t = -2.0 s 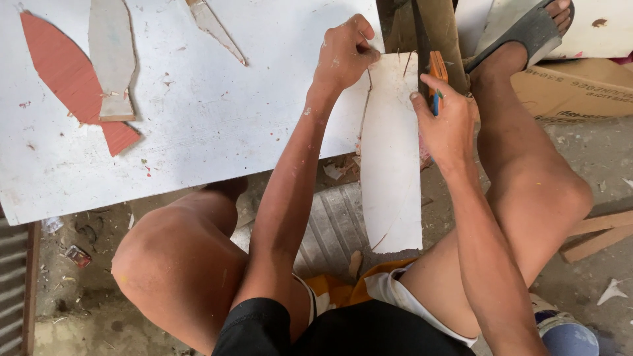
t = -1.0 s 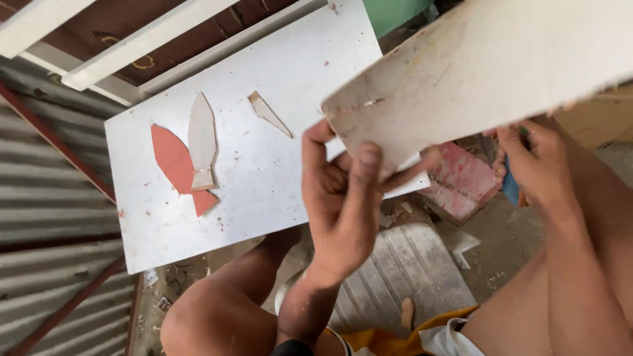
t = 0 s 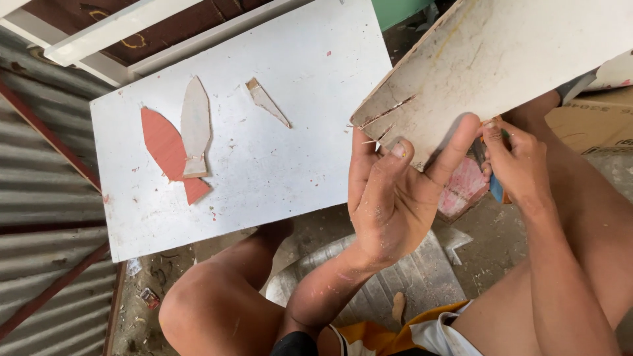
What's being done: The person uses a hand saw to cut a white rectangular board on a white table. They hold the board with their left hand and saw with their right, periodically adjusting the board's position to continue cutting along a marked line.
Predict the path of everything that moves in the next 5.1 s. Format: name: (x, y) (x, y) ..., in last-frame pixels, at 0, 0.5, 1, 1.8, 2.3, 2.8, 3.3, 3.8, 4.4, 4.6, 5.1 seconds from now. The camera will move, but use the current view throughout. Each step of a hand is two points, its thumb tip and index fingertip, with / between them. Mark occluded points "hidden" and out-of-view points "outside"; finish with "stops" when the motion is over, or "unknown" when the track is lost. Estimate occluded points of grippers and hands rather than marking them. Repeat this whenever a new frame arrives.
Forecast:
white wooden board: (519, 54) (520, 52) (521, 49) (399, 189) (414, 192) (413, 196) (410, 198) (413, 192) stops
hand saw with orange and blue handle: (482, 158) (483, 158) (483, 158) (503, 95) (433, 110) (434, 116) (423, 101) (444, 152) (445, 149) (461, 166) (410, 93)
left hand: (404, 152)/(385, 103) (407, 140)/(398, 91) (409, 140)/(397, 91) (392, 104)/(391, 115) (390, 108)/(391, 104) (388, 122)/(399, 103) (390, 119)/(400, 109) (384, 125)/(400, 114) (390, 118)/(400, 109) (389, 125)/(402, 109) (395, 119)/(401, 108)
right hand: (487, 123)/(475, 141) (483, 123)/(480, 150) (482, 125)/(478, 149) (518, 143)/(549, 103) (461, 158)/(471, 116) (452, 170)/(463, 129) (442, 138)/(448, 98) (471, 229)/(487, 182) (483, 223)/(498, 164) (509, 242)/(535, 185) (425, 133)/(429, 92)

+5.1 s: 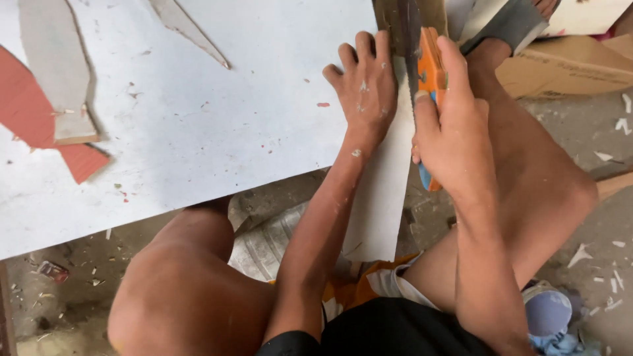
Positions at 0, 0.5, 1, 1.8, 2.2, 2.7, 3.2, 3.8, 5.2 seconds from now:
hand saw with orange and blue handle: (416, 44) (451, 126) (433, 46) (423, 46) (452, 145) (425, 59) (439, 104) (454, 185) (451, 113)
left hand: (372, 69)/(382, 54) (387, 53)/(387, 63) (382, 56)/(387, 55) (388, 56)/(391, 55) (389, 48)/(389, 54) (386, 46)/(387, 56) (388, 44)/(388, 51) (387, 38)/(385, 50) (379, 78)/(392, 49)
right hand: (431, 107)/(440, 46) (479, 204)/(505, 143) (460, 90)/(473, 34) (450, 87)/(467, 33) (478, 242)/(500, 181) (451, 106)/(453, 31) (465, 173)/(487, 115) (480, 278)/(499, 213) (470, 188)/(497, 132)

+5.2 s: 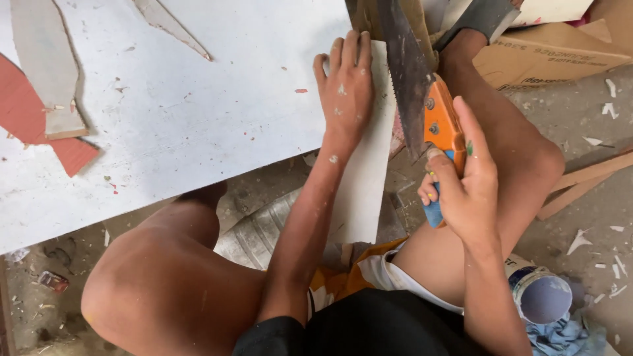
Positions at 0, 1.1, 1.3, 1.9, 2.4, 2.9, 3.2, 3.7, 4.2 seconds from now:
white wooden board: (370, 146) (368, 154) (369, 155) (371, 140) (363, 141) (335, 152) (343, 152) (349, 170) (359, 185)
hand saw with orange and blue handle: (413, 84) (412, 71) (415, 72) (430, 60) (435, 58) (486, 51) (447, 58) (455, 78) (412, 74)
left hand: (351, 63)/(361, 34) (365, 70)/(368, 39) (367, 69)/(368, 47) (370, 47)/(367, 60) (380, 66)/(368, 45) (333, 66)/(325, 51) (335, 69)/(329, 58) (401, 107)/(402, 106) (451, 109)/(428, 137)
right hand: (436, 155)/(457, 99) (429, 125)/(452, 68) (434, 134)/(461, 74) (463, 122)/(489, 80) (460, 146)/(500, 97) (473, 149)/(538, 110) (454, 147)/(510, 101) (426, 141)/(430, 121) (436, 151)/(432, 160)

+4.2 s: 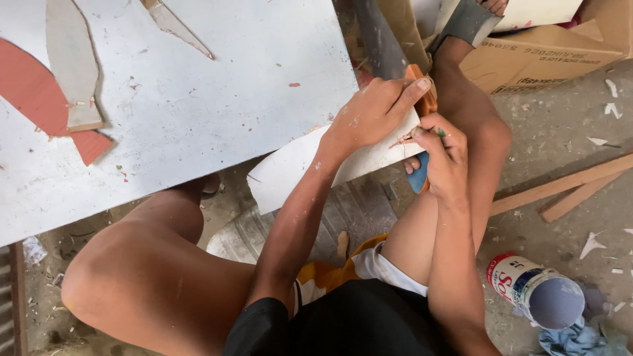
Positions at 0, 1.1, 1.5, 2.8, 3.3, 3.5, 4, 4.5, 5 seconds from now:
white wooden board: (346, 163) (316, 150) (320, 158) (355, 166) (352, 137) (355, 122) (361, 127) stops
hand saw with orange and blue handle: (391, 59) (411, 63) (421, 183) (414, 185) (440, 63) (409, 65) (382, 67) (385, 83) (389, 94)
left hand: (422, 84)/(407, 116) (433, 91)/(401, 102) (437, 95)/(410, 117) (421, 54)/(388, 82) (335, 16)/(328, 28) (344, 4)/(337, 10) (337, 52)/(331, 22) stops
right hand: (417, 130)/(414, 139) (411, 141)/(410, 145) (412, 145)/(406, 139) (399, 154)/(405, 155) (437, 143)/(465, 98) (426, 141)/(455, 101) (405, 138)/(423, 93) (425, 179)/(444, 123) (446, 171)/(454, 120)

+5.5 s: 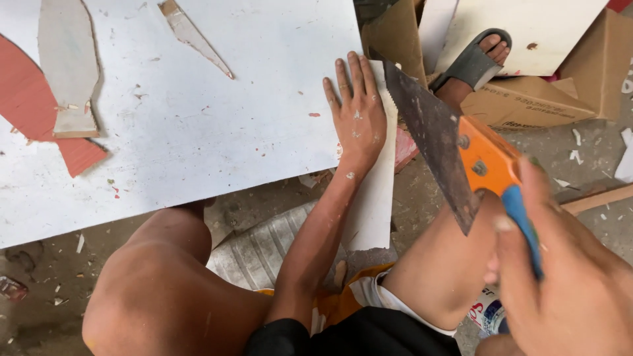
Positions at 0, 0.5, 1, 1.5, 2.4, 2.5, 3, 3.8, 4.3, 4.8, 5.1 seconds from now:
white wooden board: (380, 166) (379, 166) (377, 164) (379, 165) (379, 163) (380, 164) (379, 162) (378, 163) (375, 168) (364, 173) (360, 176)
hand saw with orange and blue handle: (442, 143) (420, 105) (405, 100) (444, 128) (428, 122) (428, 122) (445, 113) (439, 120) (411, 164) (381, 149) (380, 147)
right hand: (498, 215)/(515, 150) (460, 148)/(473, 90) (448, 137)/(453, 85) (505, 179)/(516, 112) (489, 171)/(497, 109) (488, 166)/(496, 102) (524, 144)/(526, 79) (503, 160)/(507, 94) (416, 240)/(440, 197) (367, 243)/(385, 197) (365, 245)/(385, 197)

